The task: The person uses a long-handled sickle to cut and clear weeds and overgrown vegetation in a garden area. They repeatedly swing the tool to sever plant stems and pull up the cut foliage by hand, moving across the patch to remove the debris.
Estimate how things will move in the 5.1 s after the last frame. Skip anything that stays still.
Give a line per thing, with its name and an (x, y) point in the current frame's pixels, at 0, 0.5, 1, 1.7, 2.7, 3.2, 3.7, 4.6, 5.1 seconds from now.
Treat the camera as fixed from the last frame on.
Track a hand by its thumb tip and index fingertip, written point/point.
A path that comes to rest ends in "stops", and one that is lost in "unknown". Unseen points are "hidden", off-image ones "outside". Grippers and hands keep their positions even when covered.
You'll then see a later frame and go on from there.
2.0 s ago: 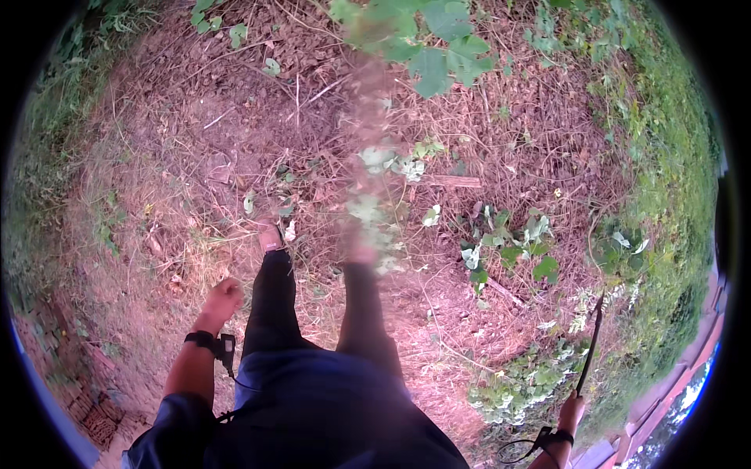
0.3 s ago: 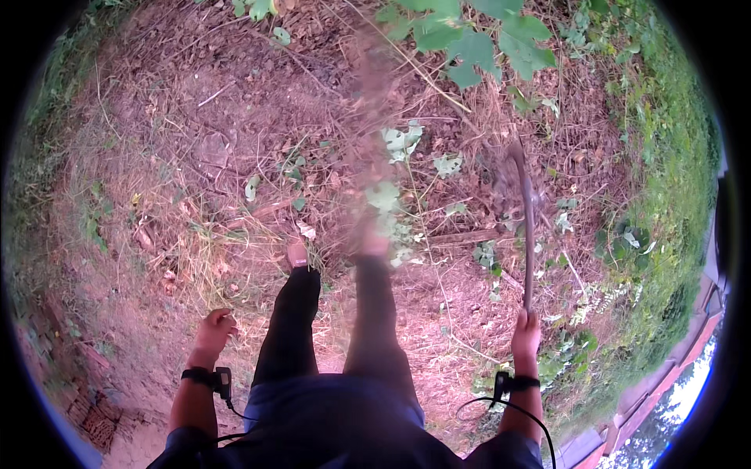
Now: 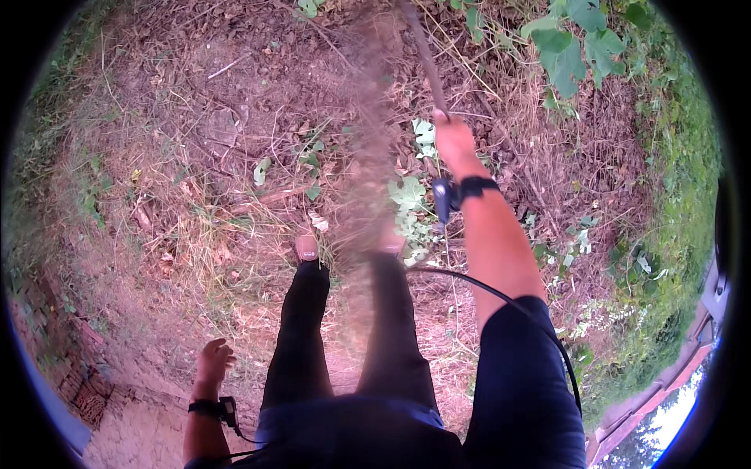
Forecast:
long-handled sickle: (425, 53) (485, 221) (565, 296) (419, 238) (329, 212) (274, 244) (240, 245) (236, 202) (260, 401)
left hand: (226, 350)/(225, 341) (219, 337)/(218, 328) (224, 316)/(225, 306) (225, 363)/(224, 356) (215, 350)/(217, 343) (294, 297)/(295, 299) (217, 294)/(211, 295) (236, 234)/(239, 242) (269, 431)/(271, 439)
right hand: (441, 118)/(446, 132) (505, 301)/(513, 303) (529, 365)/(524, 368) (452, 302)/(462, 302) (322, 264)/(330, 270) (285, 328)/(293, 312) (339, 337)/(346, 320) (381, 333)/(387, 314) (412, 353)/(416, 334)

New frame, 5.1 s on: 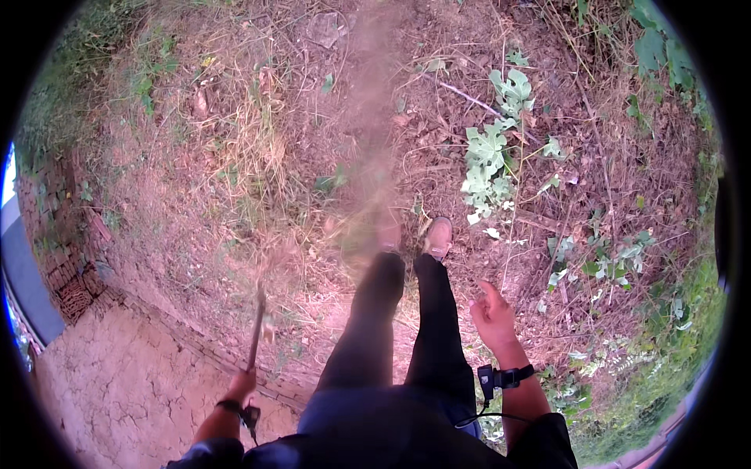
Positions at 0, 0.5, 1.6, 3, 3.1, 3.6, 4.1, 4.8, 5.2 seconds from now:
long-handled sickle: (257, 328) (289, 110) (284, 264) (611, 177) (589, 199) (594, 255) (605, 188) (585, 300) (585, 328)
leafy branch with pale lobed leaves: (490, 158) (490, 158) (490, 158) (490, 158) (490, 158) (490, 158) (490, 158) (530, 151) (539, 193)
long bare dry stem: hidden hidden hidden hidden hidden (532, 332) (532, 332) (510, 384) hidden
short pale stick: (472, 100) (472, 100) (472, 100) (472, 100) (472, 100) (472, 100) (472, 100) (465, 216) (472, 224)
left hand: (254, 367)/(252, 377) (295, 168)/(303, 177) (276, 319)/(271, 326) (301, 332)/(297, 329) (308, 340)/(304, 336) (319, 330)/(317, 325) (317, 354)/(316, 349) (328, 347)/(327, 335) (347, 361)/(343, 349)
right hand: (472, 304)/(480, 283) (465, 303)/(474, 283) (410, 303)/(419, 285) (592, 202)/(582, 205) (572, 242)/(565, 244) (572, 326)/(570, 323) (587, 243)/(580, 247) (562, 352)/(560, 351) (564, 368)/(564, 365)

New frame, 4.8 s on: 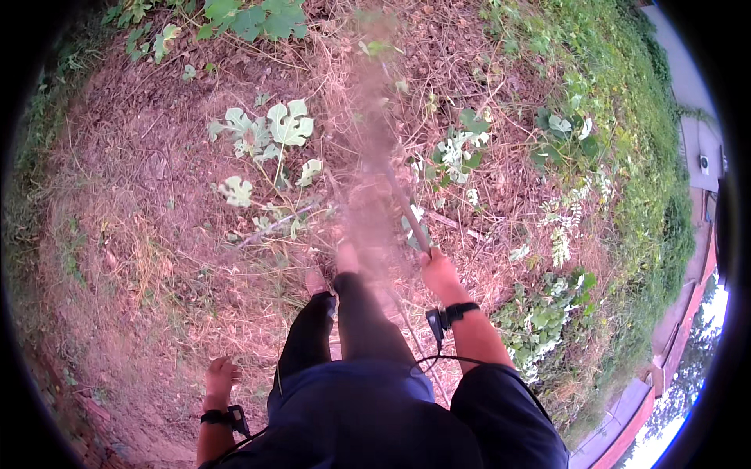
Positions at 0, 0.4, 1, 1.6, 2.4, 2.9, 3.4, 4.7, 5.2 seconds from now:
long-handled sickle: (402, 202) (424, 220) (508, 318) (491, 297) (502, 311) (458, 337) (523, 312) (494, 301) (532, 372)
leafy branch with pale lobed leaves: (270, 152) (281, 172) (553, 290) (533, 276) (533, 290) (502, 353) (538, 268) (455, 214) (552, 329)
long bare dry stem: (405, 317) hidden hidden hidden (411, 363) (351, 392) (345, 400) (300, 408) (317, 445)
short pale stick: (276, 225) (283, 231) (528, 337) (569, 328) (554, 359) (511, 384) (545, 319) (514, 292) hidden
left hand: (229, 363)/(230, 359) (243, 367)/(241, 361) (415, 394)/(399, 372) (453, 396)/(442, 380) (407, 413)/(397, 410) (357, 455)/(346, 456) (355, 456)/(345, 456) outside outside
right hand: (425, 255)/(432, 256) (446, 266)/(452, 264) (506, 361)/(508, 354) (490, 347)/(490, 341) (496, 368)/(493, 361) (483, 394)/(480, 386) (498, 352)/(498, 350) (514, 336)/(516, 323) (535, 405)/(541, 397)

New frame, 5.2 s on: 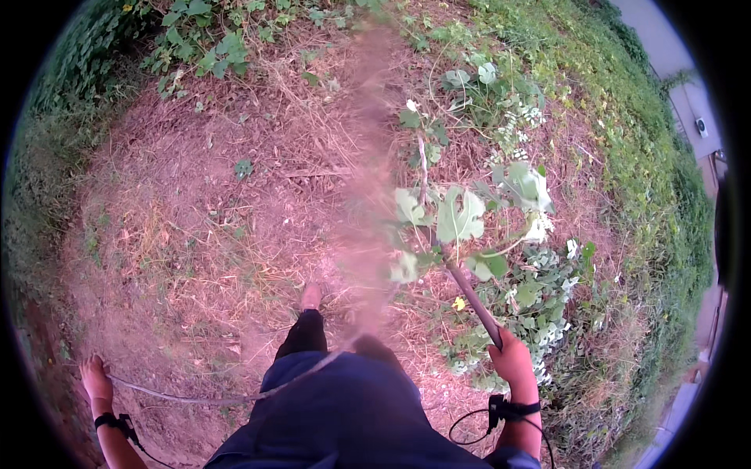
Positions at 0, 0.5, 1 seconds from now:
long-handled sickle: (465, 287) (496, 314) (449, 280)
leafy branch with pale lobed leaves: (469, 223) (507, 255) (466, 220)
long bare dry stem: (235, 399) (233, 135) (331, 339)
left hand: (103, 364)/(100, 363) (190, 240)/(182, 243) (324, 370)/(328, 370)
right hand: (490, 345)/(499, 334) (518, 374)/(526, 359) (495, 343)/(502, 328)

